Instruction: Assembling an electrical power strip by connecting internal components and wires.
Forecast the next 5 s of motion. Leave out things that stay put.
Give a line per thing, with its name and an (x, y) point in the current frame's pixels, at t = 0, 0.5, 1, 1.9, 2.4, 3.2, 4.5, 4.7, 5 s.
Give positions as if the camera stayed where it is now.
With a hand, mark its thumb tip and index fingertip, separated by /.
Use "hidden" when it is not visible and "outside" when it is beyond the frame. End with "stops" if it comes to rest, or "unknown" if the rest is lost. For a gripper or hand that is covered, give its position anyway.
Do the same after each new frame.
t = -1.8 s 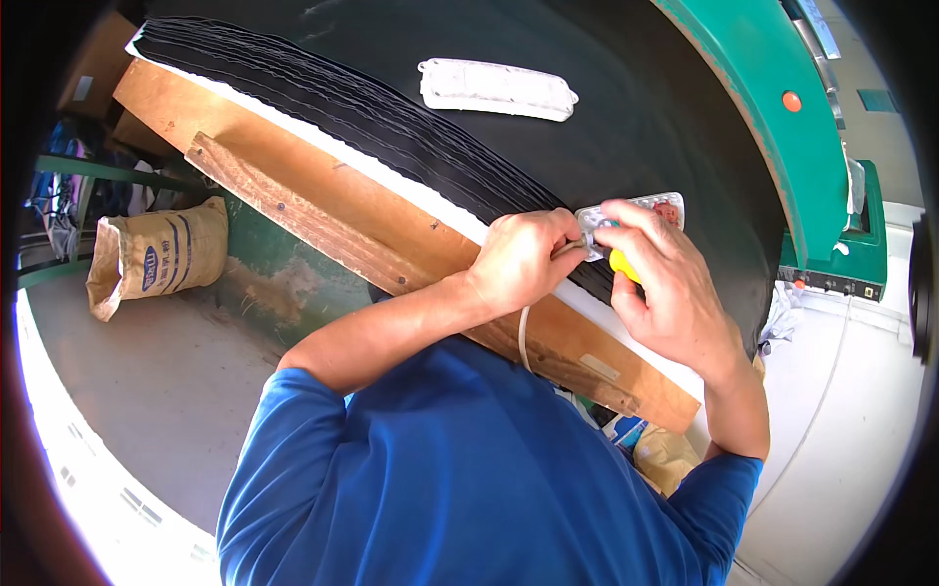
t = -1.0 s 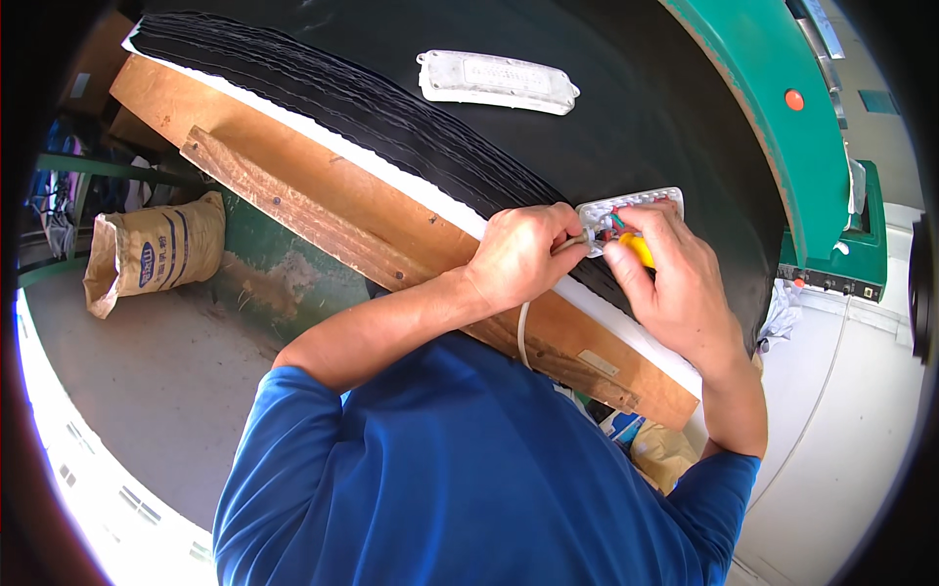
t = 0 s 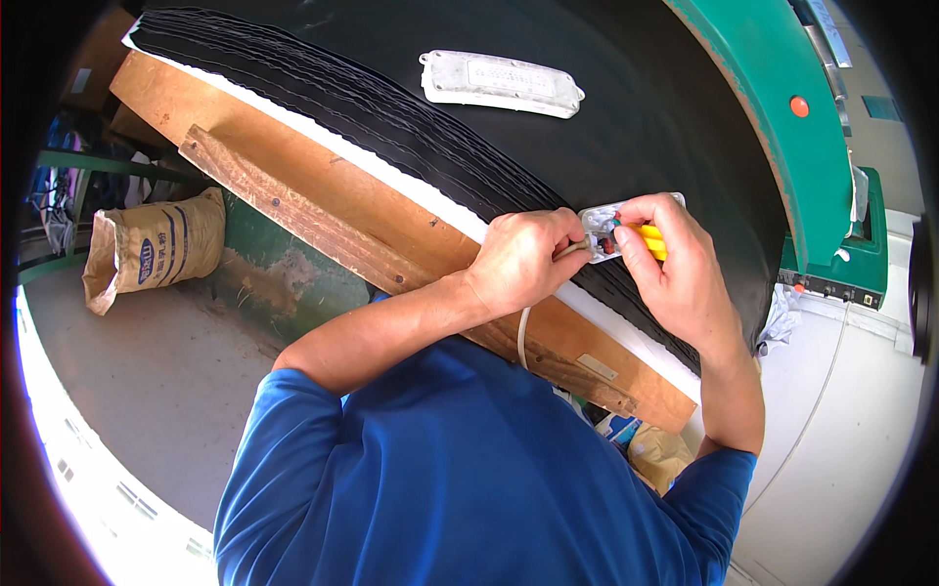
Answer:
yellow-handled screwdriver: (650, 242) (631, 230) (624, 244) (634, 239) (645, 252) (671, 244) (721, 298) (739, 336) (669, 369)
left hand: (582, 255)/(571, 239) (582, 256)/(573, 239) (583, 256)/(574, 241) (581, 258)/(570, 237) (582, 248)/(586, 228) (581, 241)/(572, 227) (591, 282)/(600, 263) (574, 344)/(583, 333) (542, 344)/(539, 340)
right hand: (621, 234)/(632, 218) (611, 241)/(624, 222) (620, 248)/(607, 208) (627, 247)/(611, 200) (611, 249)/(601, 203) (610, 242)/(605, 219) (647, 283)/(651, 268) (682, 334)/(689, 320) (643, 374)/(646, 365)

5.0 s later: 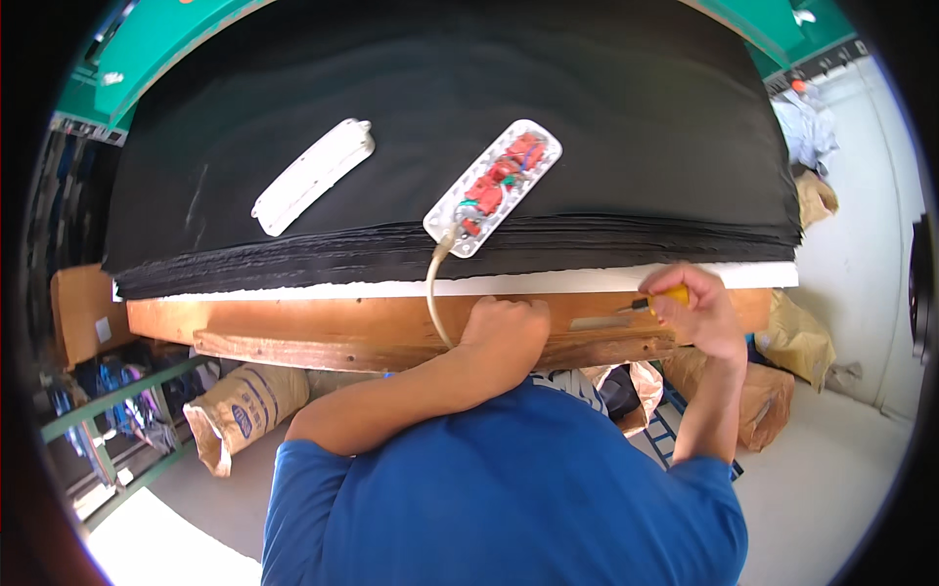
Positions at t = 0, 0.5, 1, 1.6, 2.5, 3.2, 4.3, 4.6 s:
open white power strip with cord: (493, 188) (493, 188) (499, 186) (531, 188) (529, 145) (519, 145) (497, 173) (497, 165)
yellow-handled screwdriver: (663, 297) (647, 319) stops
piece of green tape: (461, 214) (461, 214) (467, 219) (504, 228) (512, 202) (500, 207) (499, 233) (496, 218)
left hand: (533, 333)/(528, 330) (529, 329)/(532, 328) (461, 250)/(439, 227) (480, 276)/(471, 267) (497, 205)/(498, 204) (489, 200)/(497, 211) (491, 225)/(500, 247) (494, 229)/(494, 232)
right hand: (653, 309)/(651, 298) (655, 332)/(650, 316) (580, 301)/(569, 277) (513, 254)/(508, 234) (526, 229)/(531, 202) (527, 229)/(536, 201) (524, 240)/(531, 210) (523, 238)/(528, 208)

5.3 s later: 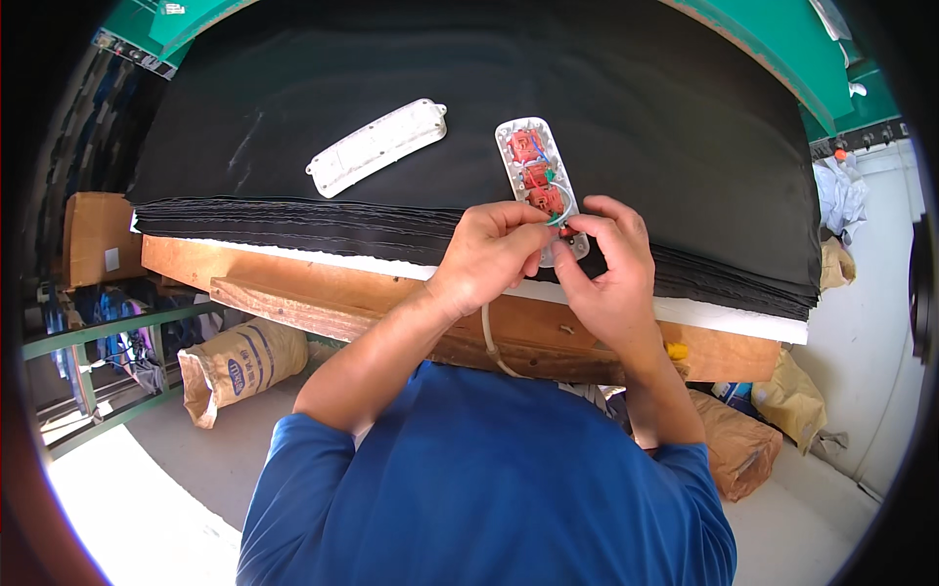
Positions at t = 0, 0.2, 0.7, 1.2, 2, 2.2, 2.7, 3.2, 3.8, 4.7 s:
piece of green tape: (555, 221) (555, 222) (556, 225) (553, 226) (555, 233) (555, 233) (551, 237) (547, 241) (542, 248) (539, 244)
left hand: (544, 230)/(555, 237) (541, 234)/(554, 238) (540, 245)/(549, 238) (540, 242)/(543, 224) (545, 250)/(543, 236) (545, 250)/(546, 239) (541, 226)/(538, 231) (536, 229)/(532, 238) (531, 236)/(527, 256) (518, 244)/(509, 257)
right hand: (568, 243)/(575, 220) (561, 240)/(568, 216) (560, 238)/(563, 222) (563, 231)/(565, 222) (564, 238)/(569, 230) (565, 239)/(565, 226) (551, 248)/(552, 221) (547, 258)/(549, 228) (544, 265)/(544, 237) (543, 262)/(553, 235)

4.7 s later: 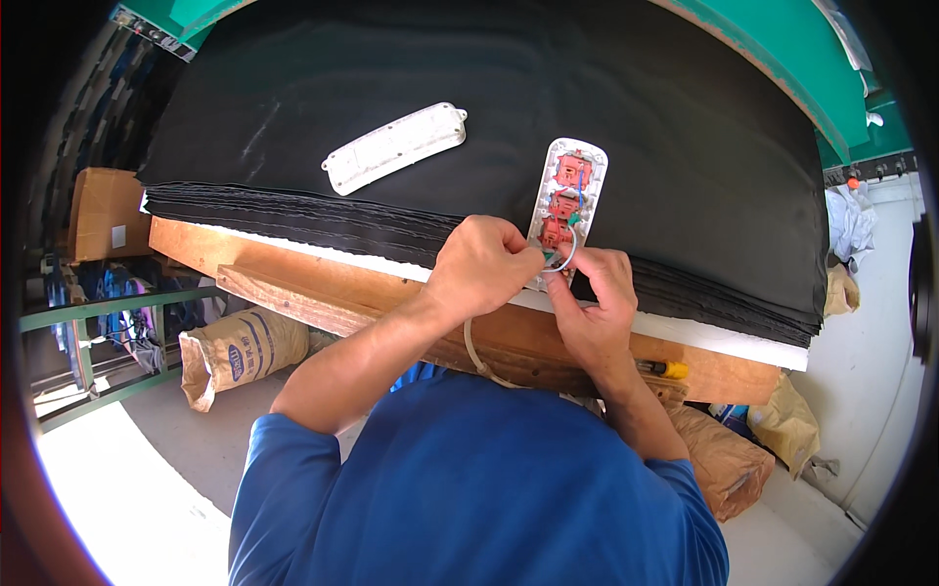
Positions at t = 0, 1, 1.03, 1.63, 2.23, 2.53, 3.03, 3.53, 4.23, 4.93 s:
open white power strip with cord: (563, 212) (563, 214) (562, 213) (557, 218) (554, 219) (553, 220) (546, 222) (541, 226) (546, 228) (571, 223)
left hand: (528, 255)/(518, 267) (543, 266)/(541, 253) (544, 264)/(542, 255) (553, 262)/(554, 268) (555, 262)/(553, 283) (551, 254)/(551, 279) (547, 259)/(540, 288) (542, 258)/(544, 285) (538, 267)/(550, 285) (546, 278)/(553, 269)
right hand: (551, 274)/(563, 248) (547, 277)/(564, 258) (545, 277)/(562, 258) (548, 279)/(564, 264) (553, 279)/(564, 261) (554, 277)/(561, 267) (560, 279)/(567, 256) (560, 281)/(564, 264) (574, 269)/(578, 261) (564, 251)/(570, 251)

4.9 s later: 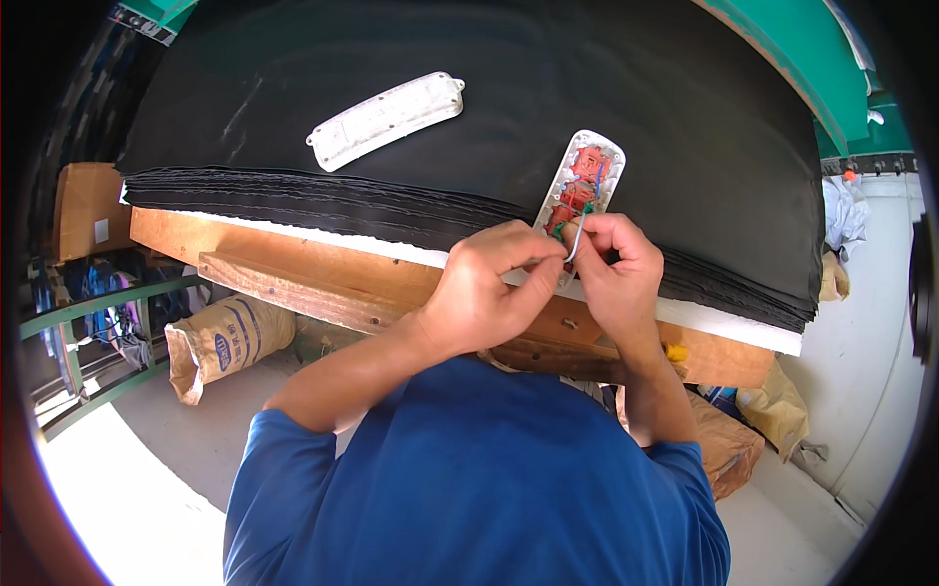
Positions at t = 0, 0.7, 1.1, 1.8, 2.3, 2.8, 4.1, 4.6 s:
piece of green tape: (558, 233) (540, 237) (538, 244) (543, 251) (557, 246) hidden (525, 233) (539, 246)
left hand: (551, 258)/(558, 249) (527, 232)/(523, 244) (512, 239)/(511, 246) (538, 254)/(536, 257) (545, 272)/(542, 264) (540, 237)/(539, 219) (508, 232)/(511, 238) (518, 279)/(528, 239)
right hand: (567, 230)/(574, 230) (555, 261)/(565, 240) (557, 260)/(565, 238) (545, 272)/(553, 261) (568, 240)/(576, 235) (560, 236)/(571, 235) (541, 259)/(553, 262) (557, 269)/(553, 260)

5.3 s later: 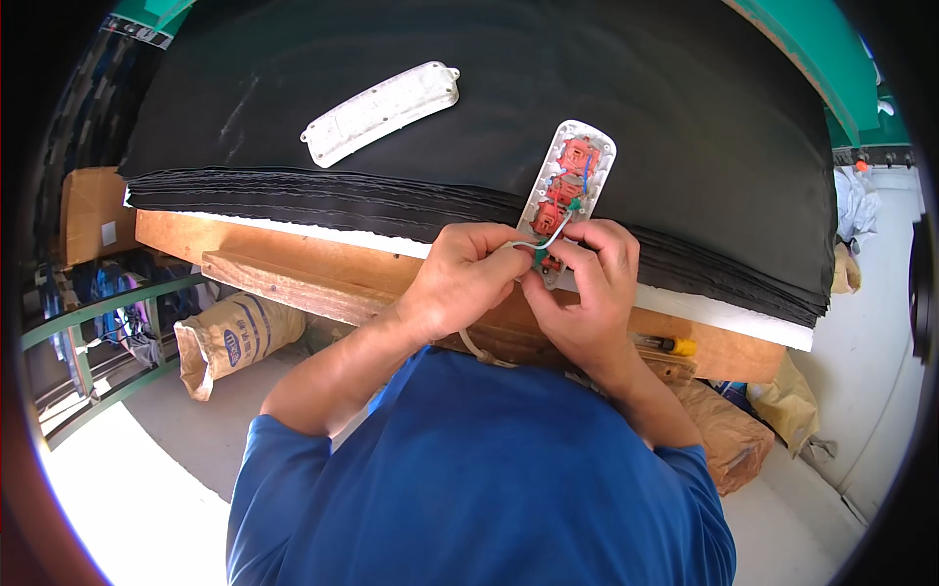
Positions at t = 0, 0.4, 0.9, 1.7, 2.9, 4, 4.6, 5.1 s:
open white power strip with cord: (562, 199) (561, 193) (553, 192) (546, 196) (534, 199) stops
piece of green tape: (540, 255) (540, 236) (542, 217) (524, 214) (436, 179) hidden hidden hidden
left hand: (526, 253)/(540, 249) (526, 245)/(536, 229) (521, 251)/(533, 231) (508, 219)/(505, 221) (407, 167)/(405, 169) outside (549, 156)/(544, 140) (507, 246)/(508, 240)
right hand: (537, 266)/(549, 245) (565, 248)/(571, 240) (548, 220)/(565, 186) (532, 223)/(576, 152) (536, 280)/(552, 231) unknown

